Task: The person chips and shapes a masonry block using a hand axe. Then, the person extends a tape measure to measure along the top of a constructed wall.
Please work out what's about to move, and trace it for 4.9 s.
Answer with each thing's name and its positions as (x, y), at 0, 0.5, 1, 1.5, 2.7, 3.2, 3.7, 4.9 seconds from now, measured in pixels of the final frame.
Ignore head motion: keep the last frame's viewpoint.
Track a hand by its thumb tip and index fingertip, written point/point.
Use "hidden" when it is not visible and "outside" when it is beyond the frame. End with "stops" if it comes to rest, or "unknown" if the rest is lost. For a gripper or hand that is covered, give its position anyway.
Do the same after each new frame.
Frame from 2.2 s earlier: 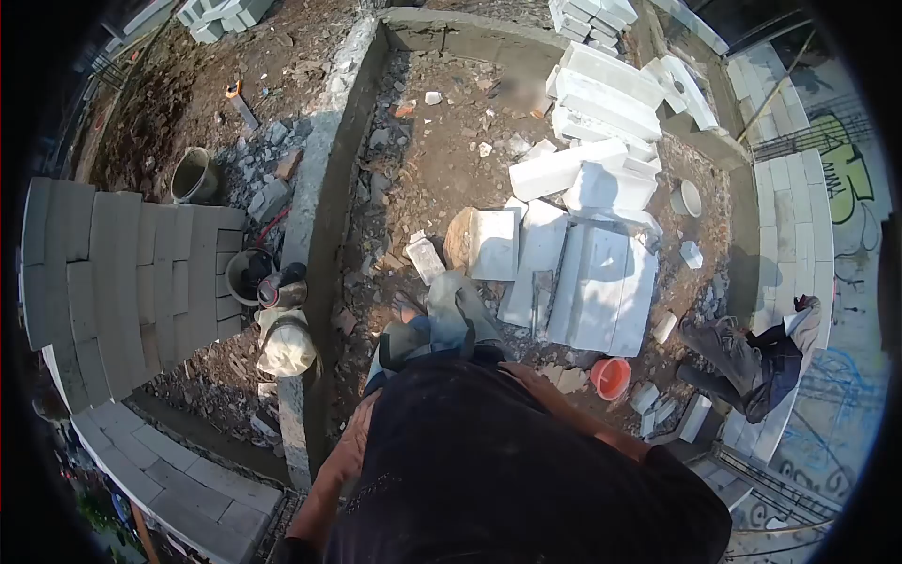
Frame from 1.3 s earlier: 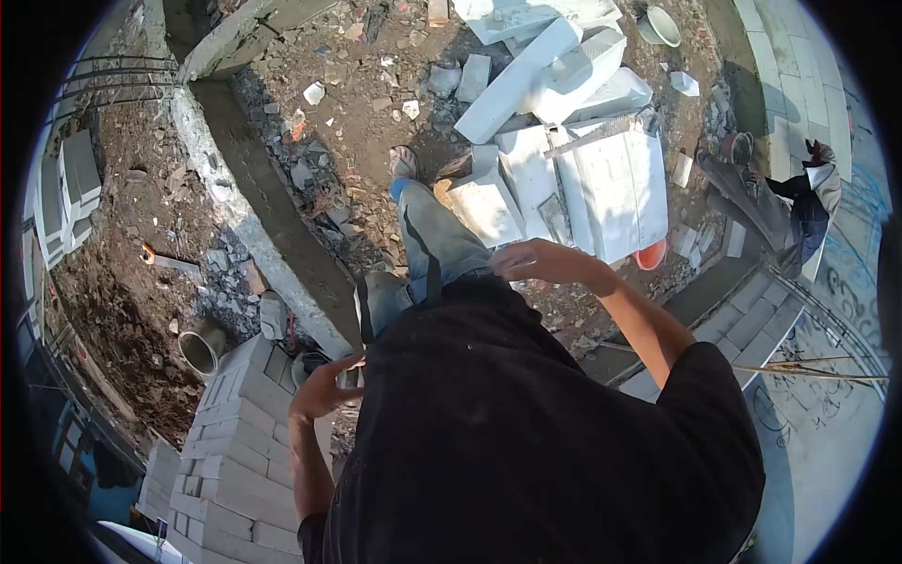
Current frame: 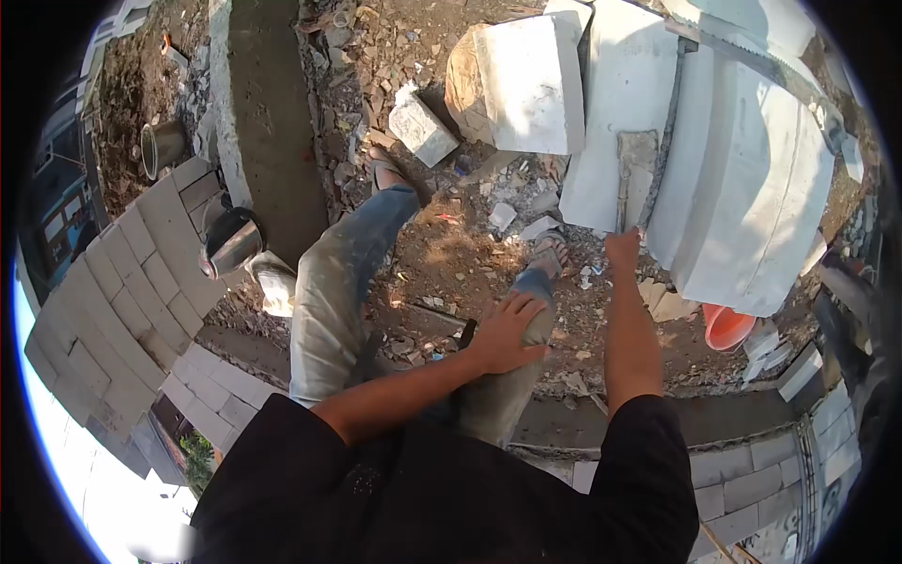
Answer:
metal hand axe: (631, 176) (637, 208) (437, 397) (198, 493) (144, 403) (142, 384) (131, 358) (143, 307)
small white masonry block: hidden hidden hidden hidden hidden (132, 406) (132, 406) (137, 325)
left hand: (544, 352)/(541, 303) (532, 376)/(513, 332) (368, 473)/(369, 458) (393, 461)/(403, 456) (240, 439)/(246, 435) (218, 406)/(221, 403) (181, 375)/(186, 373) (148, 329)/(152, 321)
right hand: (612, 235)/(632, 231) (643, 252)/(649, 267) (445, 465)/(461, 473) (237, 529)/(241, 527) (151, 413)/(150, 411) (146, 396)/(146, 394) (135, 373)/(135, 371) (143, 325)/(142, 328)

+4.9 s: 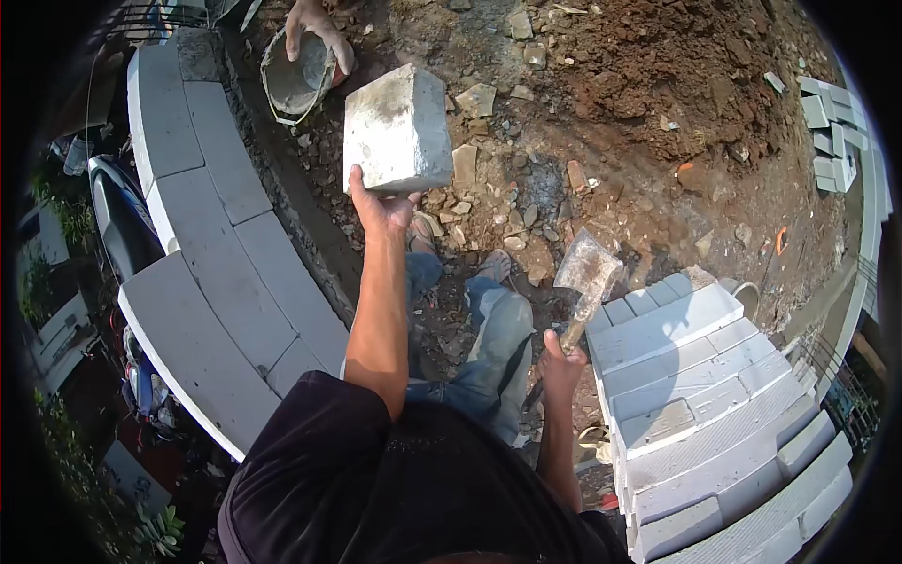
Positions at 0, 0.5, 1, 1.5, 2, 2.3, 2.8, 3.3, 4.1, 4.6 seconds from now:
metal hand axe: (584, 289) (535, 167) (524, 134) (504, 129) (502, 132) (533, 134) (587, 164) (526, 137) (507, 123) (510, 118)
small white masonry block: (397, 130) (449, 135) (453, 153) (457, 173) (464, 176) (471, 170) (485, 150) stops
left hand: (356, 165)/(378, 153) (434, 111)/(400, 125) unknown
right hand: (550, 333)/(557, 353) (522, 194)/(525, 198) (508, 172)/(510, 169) (500, 162)/(504, 163) (498, 162)/(503, 166) (500, 173)/(504, 176) (532, 184)/(524, 179) (503, 172)/(505, 176) (504, 154)/(503, 159) (506, 146)/(502, 157)

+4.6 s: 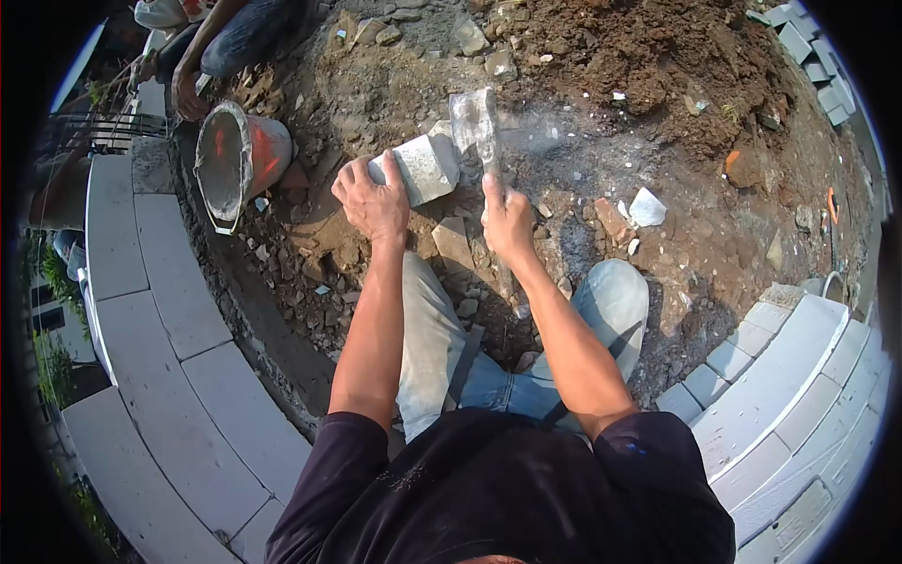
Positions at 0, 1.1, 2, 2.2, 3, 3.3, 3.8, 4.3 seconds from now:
metal hand axe: (482, 144) (514, 154) (476, 182) (467, 127) (537, 150) (574, 124) (645, 128) (642, 151)
small white masonry block: (416, 171) (416, 174) (413, 222) (388, 163) (413, 172) stops
left hand: (390, 156)/(372, 161) (392, 159)/(372, 164) (398, 249)/(395, 225) (384, 224)/(353, 168) (401, 207)/(373, 148) (409, 211)/(381, 151) stops
right hand: (488, 190)/(491, 214) (500, 213)/(492, 221) (481, 205)/(485, 225) (471, 152)/(470, 178) (524, 213)/(514, 218) (471, 252)/(486, 227) (526, 244)/(506, 222) (510, 234)/(506, 214)

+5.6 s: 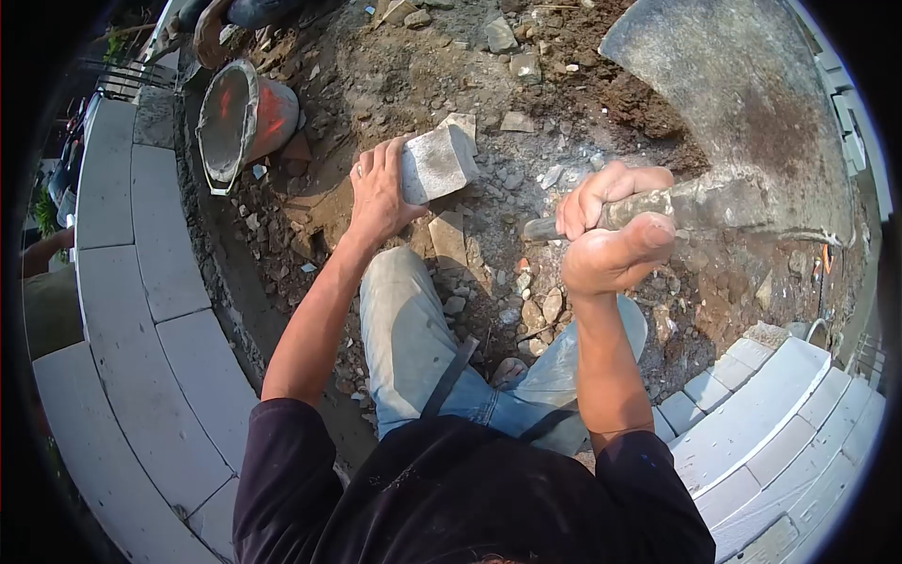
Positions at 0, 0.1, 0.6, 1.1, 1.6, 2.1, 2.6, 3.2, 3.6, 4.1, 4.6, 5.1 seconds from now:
metal hand axe: (733, 162) (548, 124) (495, 167) (494, 150) (501, 136) (519, 97) (586, 121) (516, 163) (507, 156) (509, 157) (475, 185) (709, 519)
small white masonry block: (435, 165) (435, 166) (436, 177) (436, 175) (438, 173) (439, 173) (436, 163) (443, 170) (441, 170) (439, 171) (428, 164) (355, 342)
left hand: (419, 203)/(406, 139) (417, 204)/(405, 139) (429, 218)/(415, 154) (429, 214)/(416, 151) (428, 219)/(415, 153) (427, 216)/(416, 152) (415, 203)/(408, 137) (419, 213)/(413, 147) (418, 215)/(414, 150) (416, 212)/(412, 147) (407, 210)/(403, 140) (284, 339)/(309, 328)
right hand: (638, 213)/(591, 192) (522, 192)/(530, 197) (522, 209)/(531, 225) (526, 182)/(526, 205) (517, 169)/(524, 191) (529, 144)/(529, 179) (586, 179)/(552, 200) (530, 208)/(525, 222) (527, 194)/(517, 219) (516, 194)/(510, 222) (485, 207)/(492, 239) (708, 535)/outside

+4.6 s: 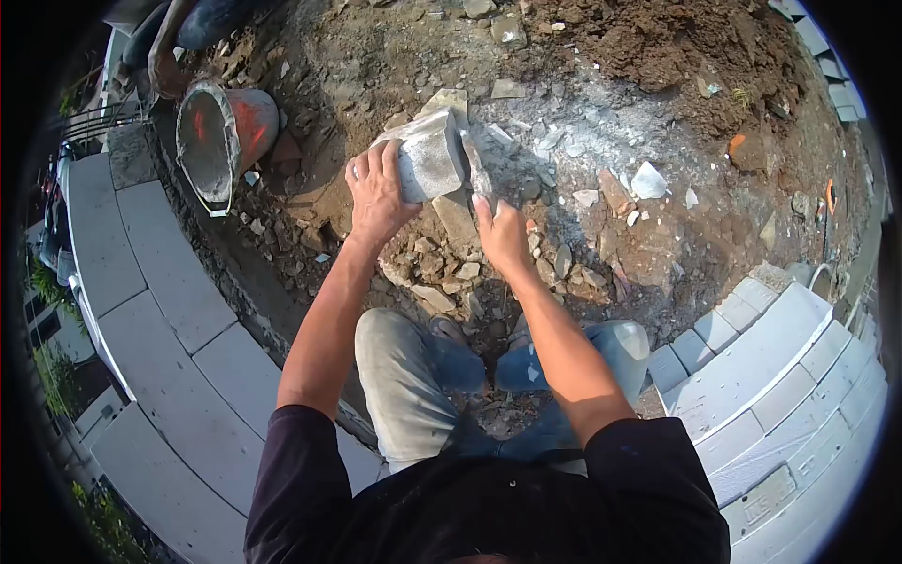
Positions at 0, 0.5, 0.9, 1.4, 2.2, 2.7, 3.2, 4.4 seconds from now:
metal hand axe: (475, 166) (707, 472) (620, 561) outside outside outside hidden hidden
small white masonry block: (426, 157) (401, 365) (123, 301) (52, 218) hidden hidden hidden hidden
left hand: (413, 203)/(397, 140) (341, 378)/(355, 356) (104, 329)/(121, 309) unknown
right hand: (489, 189)/(498, 215) (706, 486)/(680, 515) outside outside outside outside outside outside

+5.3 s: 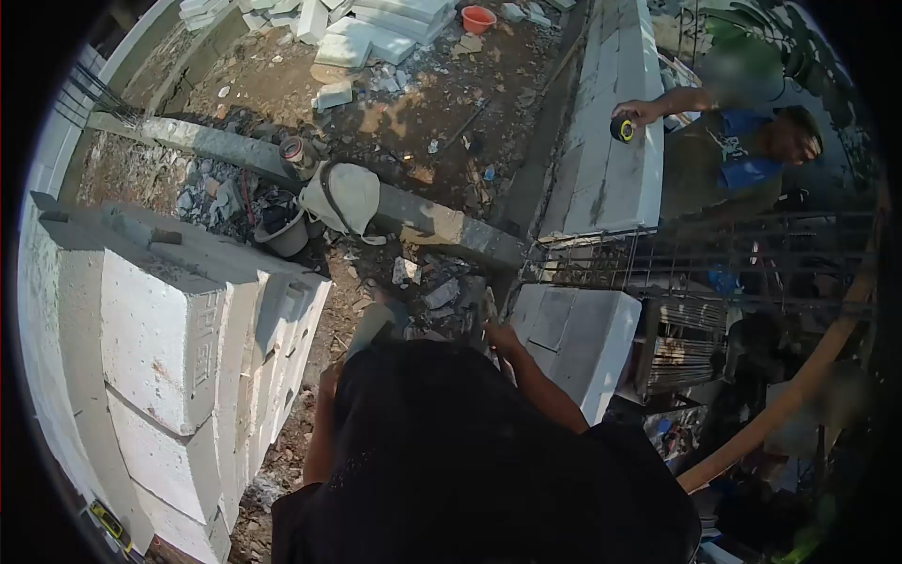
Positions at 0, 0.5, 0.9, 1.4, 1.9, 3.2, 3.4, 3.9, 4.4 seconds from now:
metal hand axe: (489, 306) hidden hidden hidden hidden (515, 15) (514, 11) (511, 1) outside
round black and yellow tape measure: (622, 128) (622, 128) (622, 128) (593, 121) (512, 64) outside outside outside (646, 18)
left hand: (344, 365)/(345, 364) (495, 169)/(482, 160) (598, 111)/(568, 111) (608, 95)/(609, 104) (522, 45)/(523, 56) outside outside outside outside
right hand: (482, 323)/(486, 336) (498, 312)/(496, 330) (521, 269)/(528, 278) (607, 108)/(591, 98) (553, 111)/(553, 119) (515, 21)/(516, 27) outside outside (639, 8)/(652, 13)

